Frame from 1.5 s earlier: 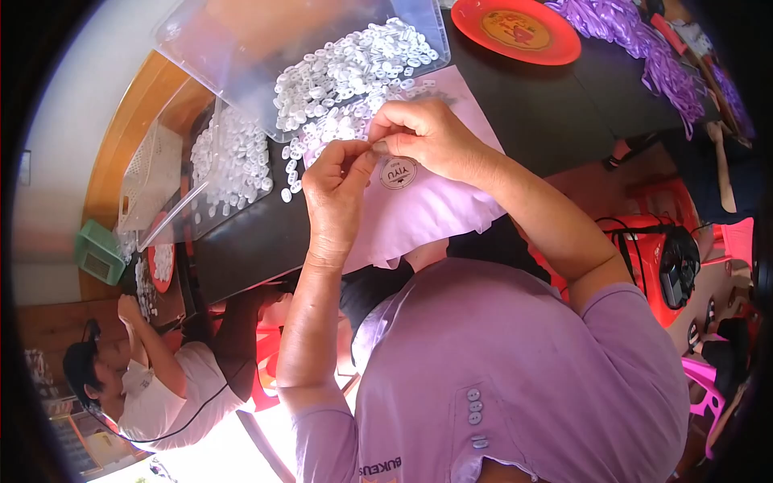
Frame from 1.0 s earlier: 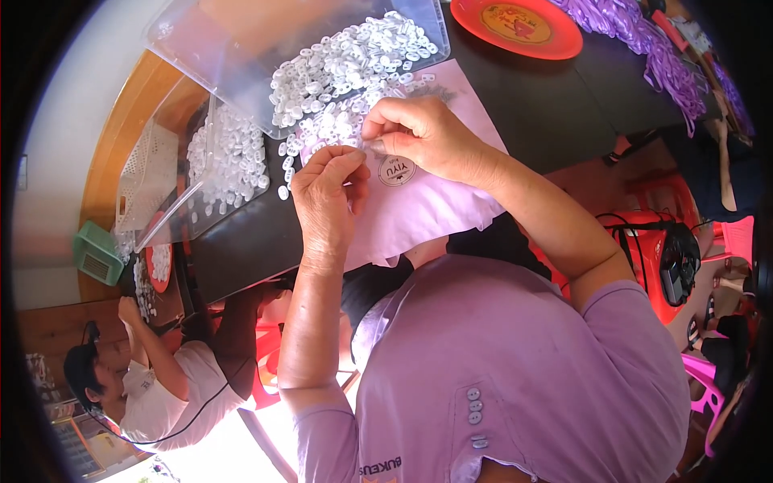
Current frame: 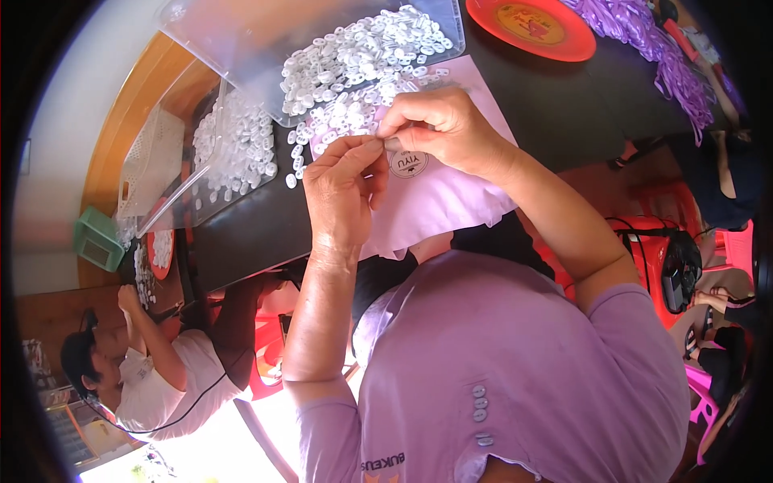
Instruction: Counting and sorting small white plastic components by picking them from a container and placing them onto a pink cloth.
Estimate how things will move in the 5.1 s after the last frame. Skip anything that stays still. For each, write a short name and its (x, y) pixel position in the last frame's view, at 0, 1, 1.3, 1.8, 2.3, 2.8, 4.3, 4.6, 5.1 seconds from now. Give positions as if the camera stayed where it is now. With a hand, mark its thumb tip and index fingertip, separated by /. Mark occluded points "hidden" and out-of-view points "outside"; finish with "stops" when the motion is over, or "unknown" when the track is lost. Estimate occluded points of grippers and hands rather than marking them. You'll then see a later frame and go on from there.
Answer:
small white oval plastic piece: (385, 140) (406, 81) (415, 72) (404, 88) (395, 99) (378, 101) (375, 117) (373, 118) (388, 118)
left hand: (371, 141)/(380, 144) (333, 166)/(327, 160) (336, 169)/(327, 165) (345, 162)/(339, 158) (362, 137)/(356, 136) (376, 108)/(379, 111) (363, 122)/(369, 124) (362, 122)/(367, 124) (381, 121)/(379, 124)
right hand: (393, 139)/(388, 134) (410, 86)/(409, 83) (420, 76)/(415, 72) (408, 90)/(406, 85) (404, 101)/(402, 98) (381, 96)/(381, 96) (389, 107)/(382, 105) (387, 108)/(381, 106) (400, 112)/(389, 109)

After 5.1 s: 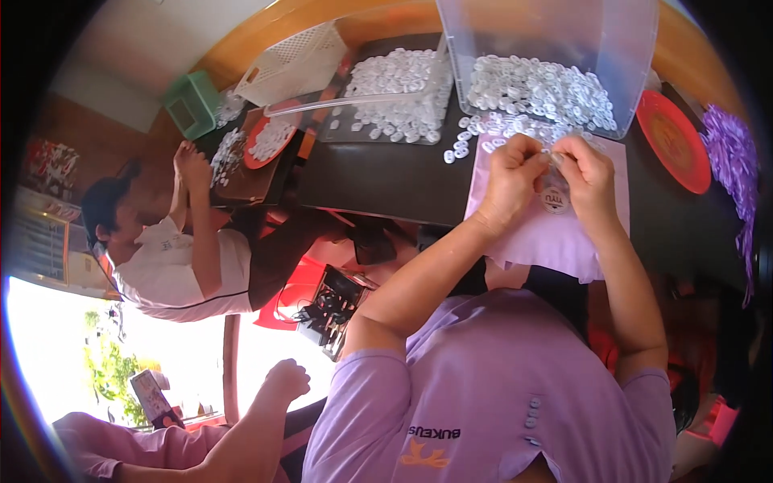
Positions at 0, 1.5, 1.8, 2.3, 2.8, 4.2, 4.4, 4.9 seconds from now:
left hand: (546, 155)/(543, 157) (532, 152)/(534, 156) (532, 151)/(532, 153) (520, 172)/(517, 172) (521, 180)/(520, 178) (489, 141)/(492, 144) (494, 102)/(495, 102) (512, 140)/(513, 141)
right hand: (564, 157)/(559, 151) (553, 153)/(551, 148) (574, 143)/(575, 134) (610, 188)/(609, 179) (573, 127)/(570, 122) (538, 140)/(533, 142) (513, 153)/(509, 148) (550, 124)/(540, 114)

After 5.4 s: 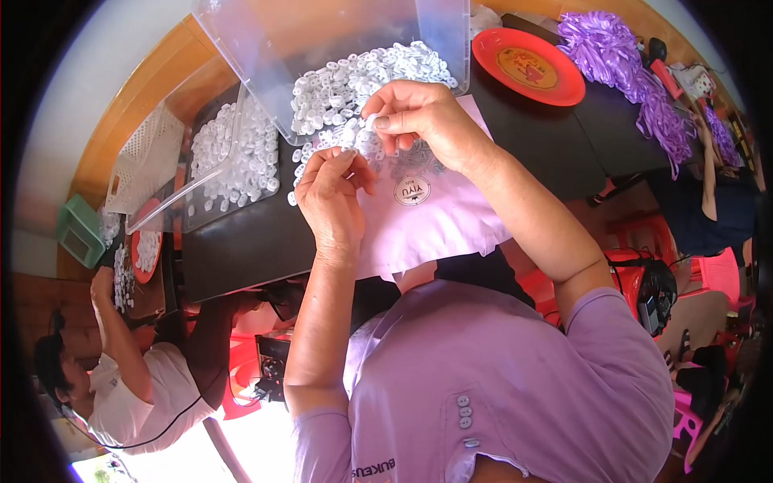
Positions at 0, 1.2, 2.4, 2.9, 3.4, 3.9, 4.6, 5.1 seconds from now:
small white oval plastic piece: (372, 122) (358, 142) (368, 136) (365, 137) (366, 144) (367, 153) (371, 153) (374, 142)
left hand: (345, 154)/(347, 154) (353, 150)/(357, 153) (360, 149)/(364, 157) (359, 151)/(362, 156) (370, 154)/(365, 152) (376, 162)/(359, 143) (379, 169)/(364, 145) (374, 170)/(359, 147)
right hand: (381, 123)/(369, 119) (373, 133)/(372, 130) (379, 134)/(372, 126) (380, 130)/(375, 125) (376, 141)/(371, 132) (374, 145)/(371, 149) (375, 152)/(376, 157) (375, 137)/(380, 149)

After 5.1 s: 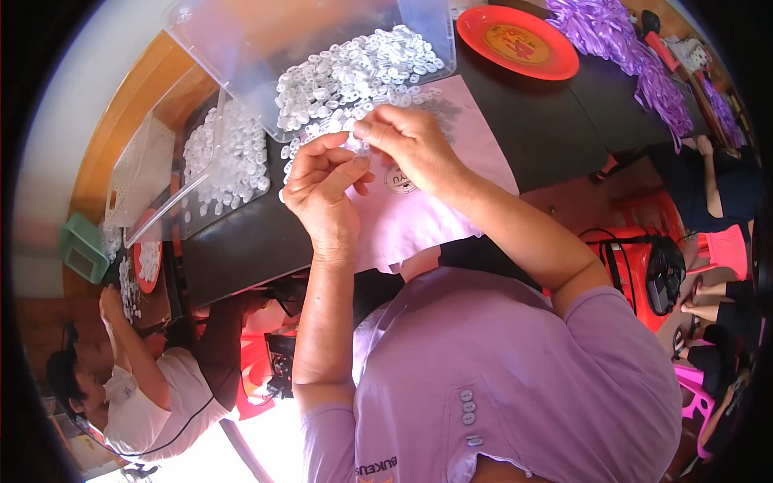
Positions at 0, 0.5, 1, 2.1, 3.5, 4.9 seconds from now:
small white oval plastic piece: (358, 133) (346, 150) (357, 137) (360, 145) (362, 142) (365, 152)
left hand: (360, 161)/(342, 139) (357, 165)/(336, 138) (349, 162)/(327, 137) (353, 155)/(343, 138) (357, 155)/(343, 146) (379, 161)/(362, 140)
right hand: (358, 127)/(365, 138) (352, 147)/(361, 151) (361, 134)/(365, 144) (373, 133)/(364, 131) (373, 135)/(362, 133) (371, 142)/(379, 156)

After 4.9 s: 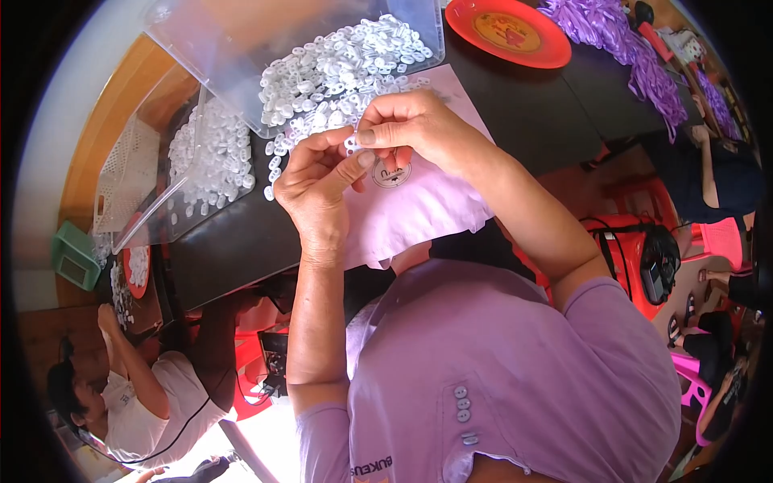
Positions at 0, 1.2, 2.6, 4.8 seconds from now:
small white oval plastic piece: (353, 144) (361, 151) (365, 153) hidden
left hand: (367, 153)/(349, 132) (387, 161)/(361, 145) (378, 165)/(347, 151) (375, 181)/(361, 177)
right hand: (358, 133)/(367, 147) (368, 140)/(373, 157) (372, 135)/(372, 150) (371, 143)/(374, 163)

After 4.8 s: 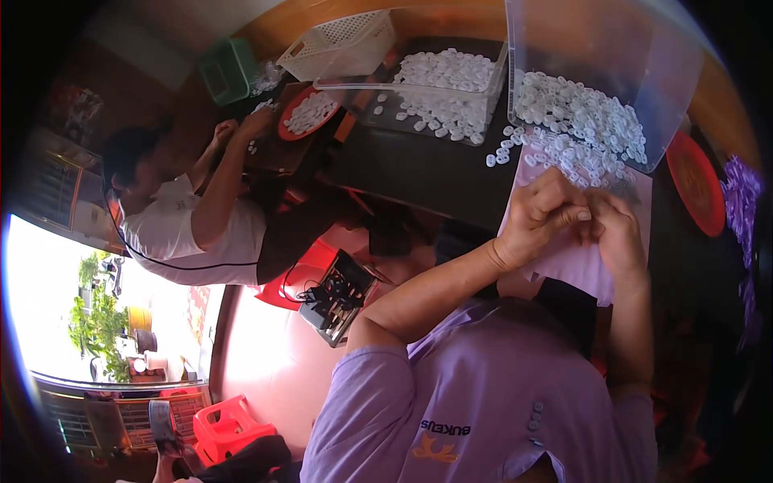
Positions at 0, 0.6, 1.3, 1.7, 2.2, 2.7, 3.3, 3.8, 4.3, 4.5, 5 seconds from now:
left hand: (586, 217)/(581, 208) (590, 213)/(587, 204) (461, 56)/(464, 46) outside outside outside unknown
right hand: (594, 192)/(583, 206) (596, 196)/(587, 207) (589, 204)/(587, 207) (581, 203)/(579, 199) (606, 115)/(601, 110) (591, 117)/(593, 113) (586, 121)/(584, 109) (586, 133)/(581, 125) (582, 142)/(574, 129) (595, 140)/(592, 132) (554, 115)/(552, 113)

